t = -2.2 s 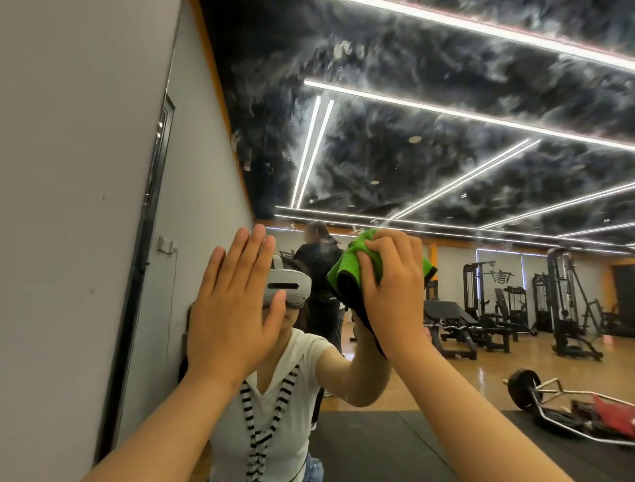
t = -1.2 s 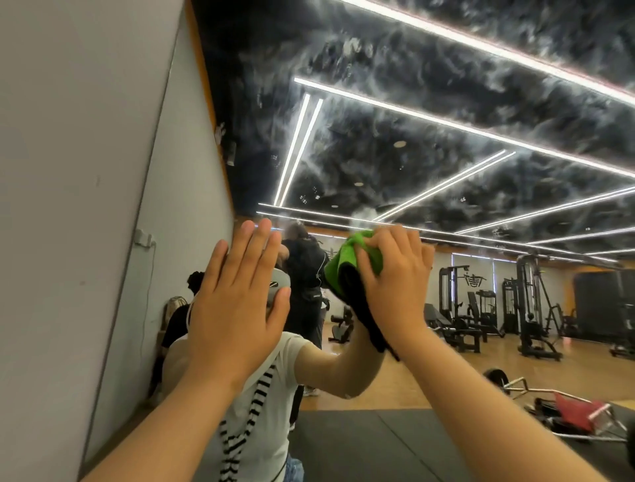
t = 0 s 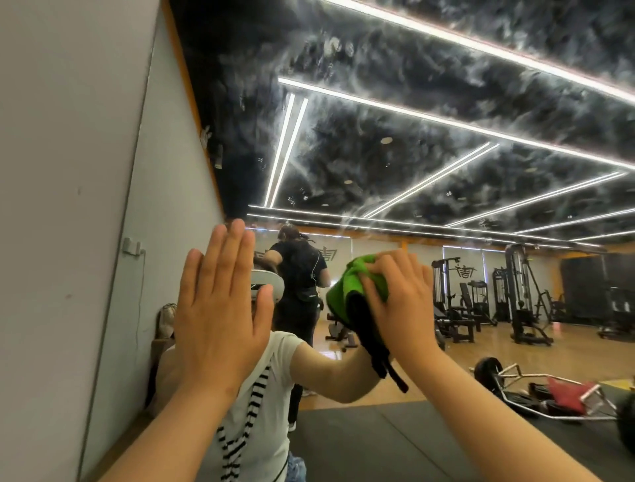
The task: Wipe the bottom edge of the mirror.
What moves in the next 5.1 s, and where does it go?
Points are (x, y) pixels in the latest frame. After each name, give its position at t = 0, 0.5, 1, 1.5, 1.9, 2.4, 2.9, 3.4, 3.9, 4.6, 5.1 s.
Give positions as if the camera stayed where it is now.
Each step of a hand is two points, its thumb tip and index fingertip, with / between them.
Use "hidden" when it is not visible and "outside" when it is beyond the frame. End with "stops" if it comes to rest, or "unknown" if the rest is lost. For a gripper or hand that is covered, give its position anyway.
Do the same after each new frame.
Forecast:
green and black cleaning cloth: (369, 293) (309, 240) (320, 204) (306, 235) (314, 241) (307, 229) (351, 241) (358, 272) (383, 247) (379, 258) (448, 251)
left hand: (263, 281)/(239, 226) (254, 274)/(223, 229) (258, 271)/(228, 232) (258, 272)/(226, 233) (259, 273)/(227, 231) (261, 274)/(226, 229) (259, 276)/(224, 232) stops
right hand: (365, 271)/(370, 272) (300, 217)/(306, 217) (326, 183)/(330, 189) (305, 214)/(310, 219) (308, 217)/(314, 223) (307, 195)/(310, 205) (358, 220)/(359, 225) (361, 258)/(362, 249) (341, 257)/(360, 215) (344, 270)/(344, 227) (418, 251)/(425, 215)

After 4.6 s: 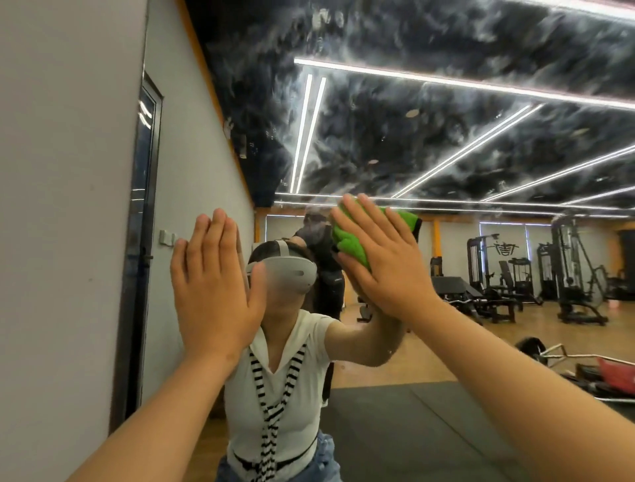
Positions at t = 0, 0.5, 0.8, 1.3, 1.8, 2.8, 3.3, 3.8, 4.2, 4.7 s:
green and black cleaning cloth: (375, 235) (450, 224) (426, 233) (492, 223) (534, 217) (495, 236) (496, 256) (498, 198) (498, 210) (501, 234)
left hand: (256, 257)/(222, 217) (258, 258)/(220, 218) (267, 262)/(220, 218) (359, 262)/(354, 208) (420, 273)/(404, 221) (419, 271)/(403, 220) (428, 296)/(422, 238) (455, 210)/(468, 175) (461, 207)/(471, 177) (453, 212)/(470, 176)
right hand: (340, 248)/(340, 205) (417, 226)/(426, 188) (392, 247)/(390, 207) (458, 217)/(469, 181) (503, 202)/(518, 174) (469, 226)/(502, 203) (479, 238)/(510, 232) (475, 183)/(498, 177) (478, 194)/(499, 191) (478, 226)/(492, 214)

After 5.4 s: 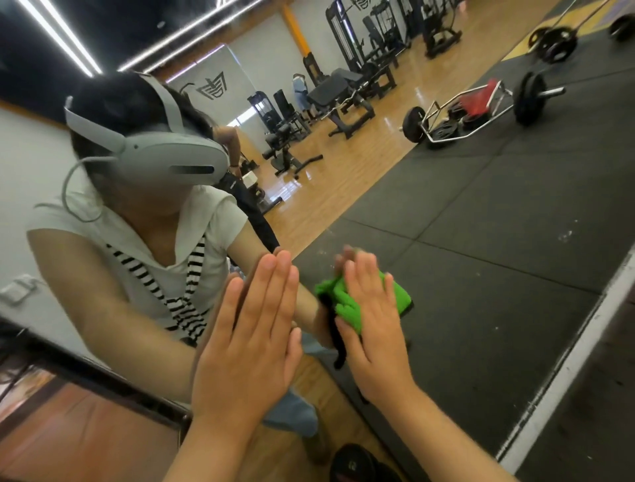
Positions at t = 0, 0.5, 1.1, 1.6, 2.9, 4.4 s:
green and black cleaning cloth: (367, 300) (393, 294) (385, 268) (405, 237) (460, 257) (473, 212)
left hand: (293, 312)/(282, 253) (293, 312)/(282, 253) (291, 311)/(281, 253) (291, 311)/(282, 253) (403, 206)/(410, 141) (394, 204)/(399, 146)
right hand: (344, 303)/(354, 256) (384, 289)/(419, 257) (363, 257)/(398, 224) (393, 222)/(420, 190) (455, 247)/(476, 227) (460, 201)/(483, 178)

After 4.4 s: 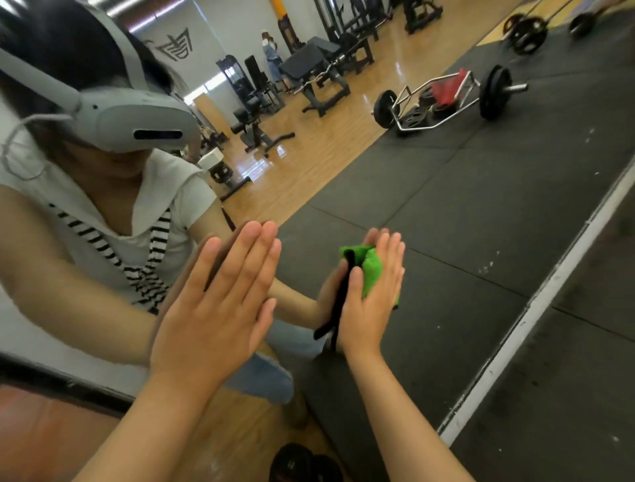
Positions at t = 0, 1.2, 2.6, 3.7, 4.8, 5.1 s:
green and black cleaning cloth: (372, 273) (379, 254) (434, 225) (409, 200) (439, 148) (467, 180)
left hand: (269, 283)/(269, 225) (271, 280)/(270, 221) (376, 182)/(391, 127) (385, 181)/(395, 123) (377, 184)/(390, 128) (374, 185)/(386, 128)
right hand: (357, 264)/(387, 234) (363, 240)/(397, 213) (430, 216)/(453, 199) (393, 186)/(420, 158) (426, 136)/(449, 109) (470, 166)/(488, 160)

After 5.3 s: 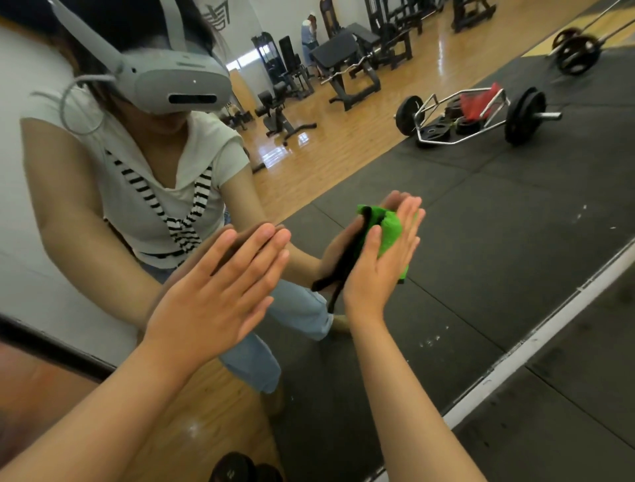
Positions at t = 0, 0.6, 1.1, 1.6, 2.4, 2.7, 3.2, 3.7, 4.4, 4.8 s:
green and black cleaning cloth: (387, 238) (424, 258) (439, 203) (457, 204) (474, 175) (491, 184) (481, 187) (479, 178) (545, 170) (552, 150)
left hand: (268, 282)/(281, 231) (366, 218)/(399, 168) (371, 213)/(395, 162) (374, 216)/(398, 164) (377, 218)/(393, 162) (371, 217)/(386, 165) (368, 219)/(383, 166) (369, 219)/(384, 165) (481, 141)/(508, 90) (473, 145)/(496, 99)
right hand: (380, 227)/(413, 204) (427, 251)/(452, 240) (436, 194)/(467, 178) (454, 198)/(485, 180) (475, 165)/(502, 154) (488, 177)/(512, 162) (471, 180)/(500, 156) (471, 168)/(499, 146) (542, 160)/(567, 153) (528, 158)/(546, 119)

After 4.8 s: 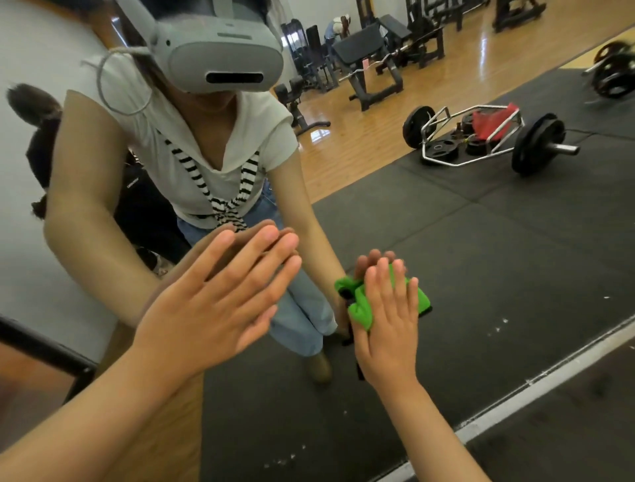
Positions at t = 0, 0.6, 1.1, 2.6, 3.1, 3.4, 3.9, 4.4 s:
green and black cleaning cloth: (385, 300) (399, 277) (342, 307) (402, 290) (435, 289) (388, 271) (434, 259) (417, 274)
right hand: (362, 299)/(380, 258) (381, 267)/(425, 230) (323, 297)/(354, 245) (383, 287)/(429, 269) (423, 282)/(464, 271) (358, 274)/(401, 238) (415, 264)/(460, 232) (396, 274)/(451, 244)

